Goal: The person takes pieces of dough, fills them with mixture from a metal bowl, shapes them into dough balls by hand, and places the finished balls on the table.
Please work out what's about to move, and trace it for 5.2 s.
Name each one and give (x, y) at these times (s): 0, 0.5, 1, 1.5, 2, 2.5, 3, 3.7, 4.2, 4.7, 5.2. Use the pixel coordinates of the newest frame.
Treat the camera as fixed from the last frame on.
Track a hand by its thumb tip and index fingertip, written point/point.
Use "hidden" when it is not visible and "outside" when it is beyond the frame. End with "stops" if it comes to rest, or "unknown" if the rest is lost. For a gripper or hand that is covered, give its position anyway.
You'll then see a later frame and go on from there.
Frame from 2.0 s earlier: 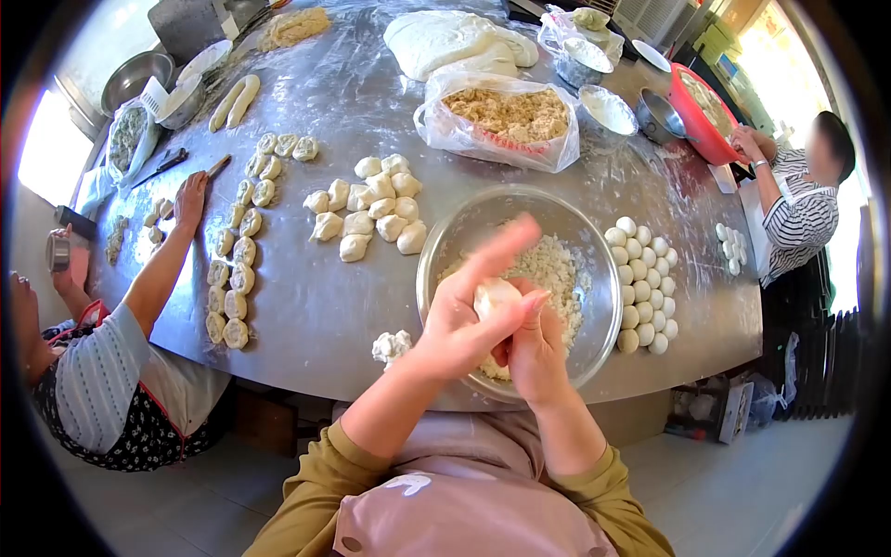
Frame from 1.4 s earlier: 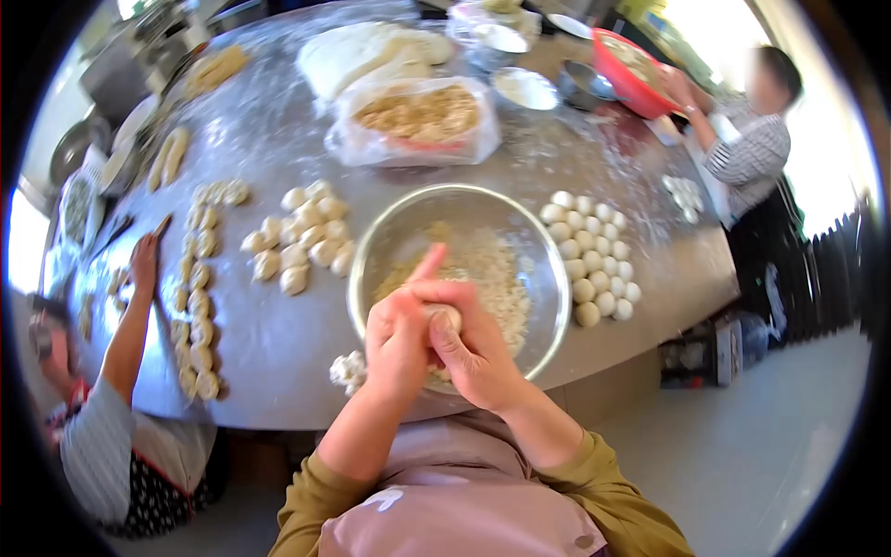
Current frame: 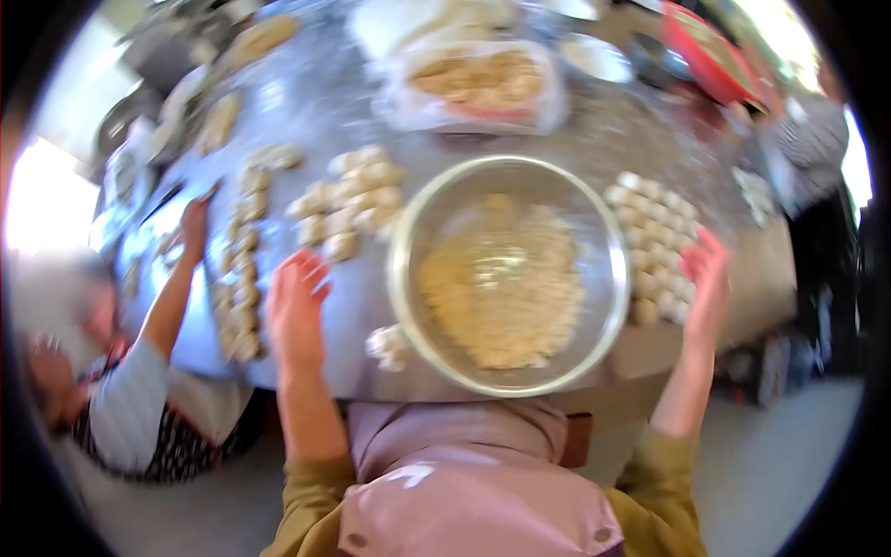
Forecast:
white dough piece: (310, 230) (302, 224) (313, 303) (316, 306) (319, 308) (390, 340) (476, 323) (476, 310) (488, 294) (495, 281) (488, 274)
left hand: (290, 267)/(304, 253) (312, 240)/(314, 215) (331, 299)/(316, 291) (346, 297)/(316, 265) (331, 317)/(317, 302) (383, 329)/(414, 310) (470, 302)/(508, 291) (469, 284)/(491, 270) (469, 265)/(489, 261) (477, 256)/(501, 248) (492, 259)/(502, 246)
right hand: (725, 253)/(696, 233) (512, 342)/(514, 330) (523, 320)/(532, 306) (518, 322)/(530, 306) (517, 322)/(531, 304) (536, 239)/(550, 204) (525, 266)/(528, 270) (502, 328)/(507, 325) (527, 281)/(525, 272) (505, 285)/(501, 254) (503, 284)/(505, 247)

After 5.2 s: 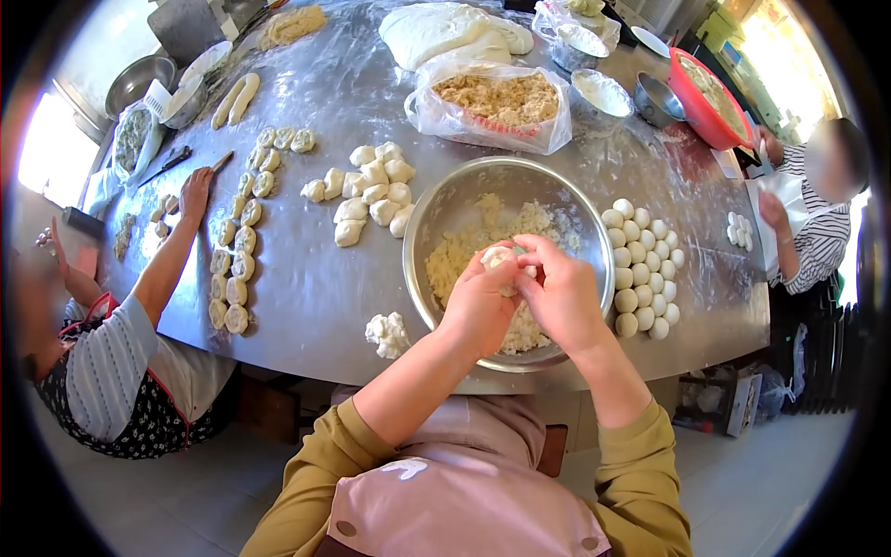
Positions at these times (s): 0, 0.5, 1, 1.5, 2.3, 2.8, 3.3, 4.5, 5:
white dough piece: (500, 266) (494, 265) (503, 266) (510, 282) (542, 274) (521, 290) hidden (306, 328) (353, 289)
left hand: (504, 254)/(512, 245) (494, 250)/(498, 240) (492, 242)/(516, 244) (518, 282)/(535, 262) (545, 288)/(552, 247) (488, 299)/(500, 212) (532, 355)/(557, 264) (259, 286)/(289, 311) (266, 245)/(311, 287)
right hand: (513, 275)/(519, 242) (522, 271)/(534, 247) (502, 301)/(532, 233) (506, 295)/(509, 257) (595, 249)/(564, 227) (539, 254)/(519, 263) (525, 262)/(534, 207) (370, 353)/(362, 329) (328, 330)/(345, 270)

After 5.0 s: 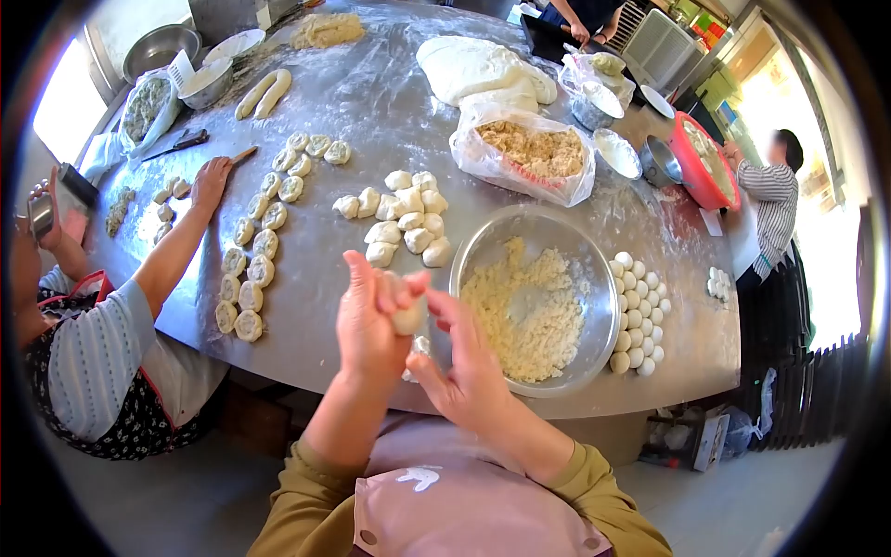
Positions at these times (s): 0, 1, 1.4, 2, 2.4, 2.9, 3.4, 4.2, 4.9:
white dough piece: (408, 313) (515, 303) (600, 335) (666, 323) (667, 307) stops
white dough piece: (380, 253) (380, 253) (380, 253) (380, 253) (380, 253) (384, 252) (368, 317) (367, 330) (432, 317)
left hand: (337, 259)/(383, 309) (505, 250)/(539, 261) (604, 302)/(605, 277) (547, 316)/(546, 299) (468, 292)/(477, 276) (395, 263)/(375, 231) (384, 315)/(366, 297) (388, 328)/(368, 292) (428, 296)/(444, 288)
right hand: (410, 353)/(431, 297) (556, 281)/(501, 287) (639, 314)/(599, 320) (672, 309)/(669, 323) (711, 311)/(700, 304) (507, 363)/(519, 337) (504, 356)/(514, 334) (507, 352)/(509, 305) (504, 305)/(499, 302)

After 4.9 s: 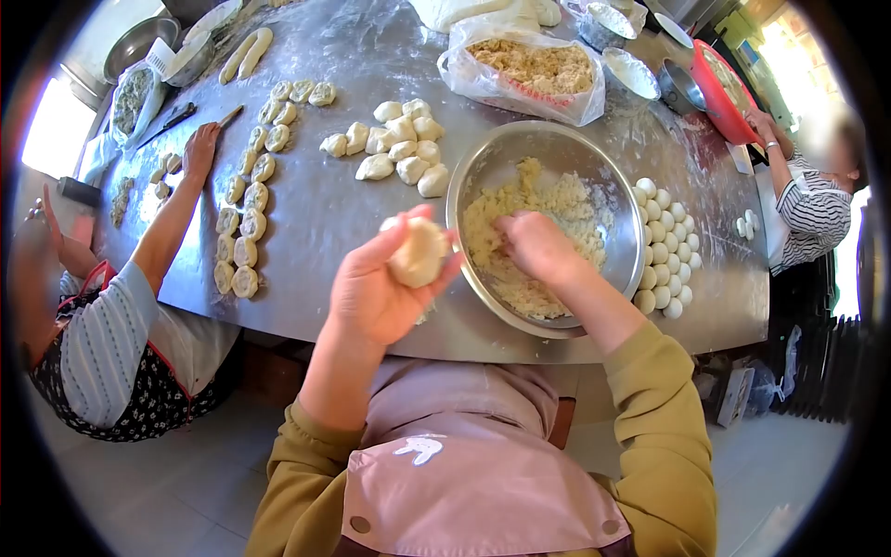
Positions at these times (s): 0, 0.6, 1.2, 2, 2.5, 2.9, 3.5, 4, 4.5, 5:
white dough piece: (416, 251) (559, 224) (549, 213) (565, 220) (574, 229) (579, 229) (586, 251) (561, 245) (536, 240) (329, 260)
left hand: (403, 226)/(425, 216) (536, 196)/(558, 199) (539, 196)/(557, 198) (563, 192)/(582, 198) (584, 230)/(594, 214) (579, 225)/(589, 207) (585, 258)/(570, 171) (581, 311)/(613, 223) (539, 254)/(543, 235) (337, 230)/(346, 210)
right hand: (511, 235)/(506, 233) (556, 219)/(561, 200) (568, 215)/(562, 194) (557, 253)/(593, 183) (588, 228)/(574, 213) (602, 213)/(588, 204) (598, 211)/(572, 210) (604, 226)/(604, 170) (527, 247)/(541, 218) (433, 270)/(424, 260)

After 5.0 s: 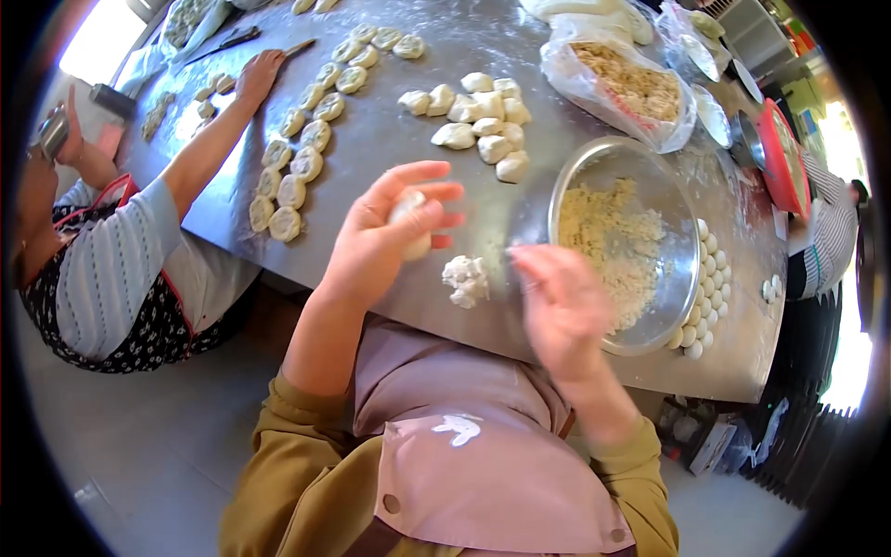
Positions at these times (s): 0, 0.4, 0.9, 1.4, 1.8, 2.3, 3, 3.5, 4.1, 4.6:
white dough piece: (411, 226) (424, 254) (559, 272) (674, 296) (736, 335) (727, 310) stops
white dough piece: (452, 136) (452, 136) (452, 136) (452, 136) (452, 136) (452, 136) (449, 141) (416, 193) (420, 215) (425, 234)
left hand: (433, 196)/(443, 176) (371, 172)/(397, 235) (522, 206)/(568, 262) (678, 257)/(683, 236) (615, 238)/(625, 227) (544, 191)/(562, 187) (450, 151)/(453, 135) (442, 181)/(418, 157) (448, 236)/(447, 196) (448, 245)/(433, 213)
right hand: (525, 264)/(524, 254) (460, 290)/(478, 244) (568, 271)/(553, 238) (697, 293)/(662, 280) (738, 327)/(732, 334) (753, 322)/(744, 323) (628, 274)/(635, 258) (626, 274)/(632, 256) (624, 278)/(635, 260) (591, 309)/(616, 250)

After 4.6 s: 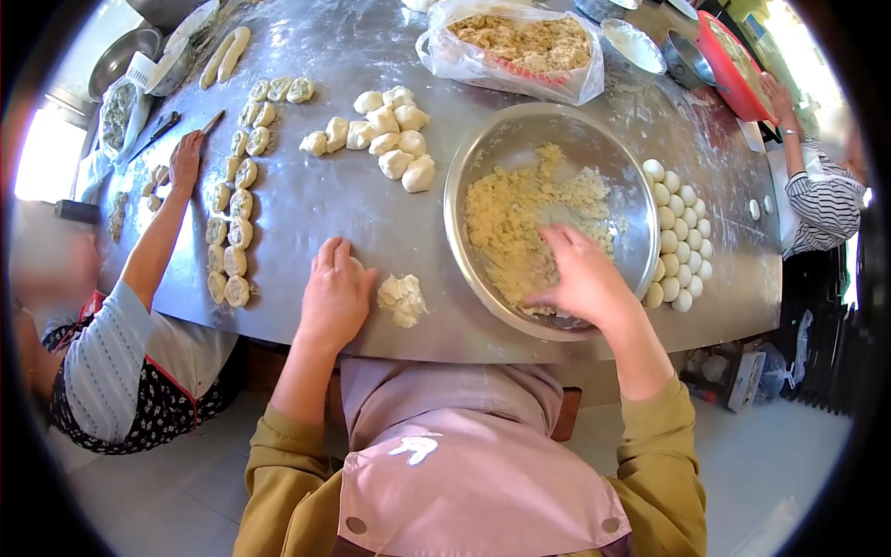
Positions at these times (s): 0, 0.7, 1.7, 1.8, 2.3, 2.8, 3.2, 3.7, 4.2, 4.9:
white dough piece: (352, 267) (519, 208) (544, 219) (547, 212) (532, 211) (520, 206) (552, 226) (565, 233) (581, 226) (569, 249)
left hand: (370, 274)/(350, 246) (516, 183)/(533, 178) (524, 191)/(544, 194) (525, 193)/(548, 192) (527, 194)/(539, 191) (519, 188)/(526, 184) (543, 198)/(570, 200) (567, 225)/(591, 210) (583, 218)/(600, 194) (546, 248)/(547, 151)
right hand: (533, 298)/(547, 227) (531, 232)/(528, 212) (553, 220)/(554, 192) (554, 225)/(558, 192) (581, 214)/(583, 187) (575, 218)/(578, 199) (532, 268)/(578, 180) (590, 231)/(573, 206) (616, 208)/(593, 194) (587, 210)/(566, 205)

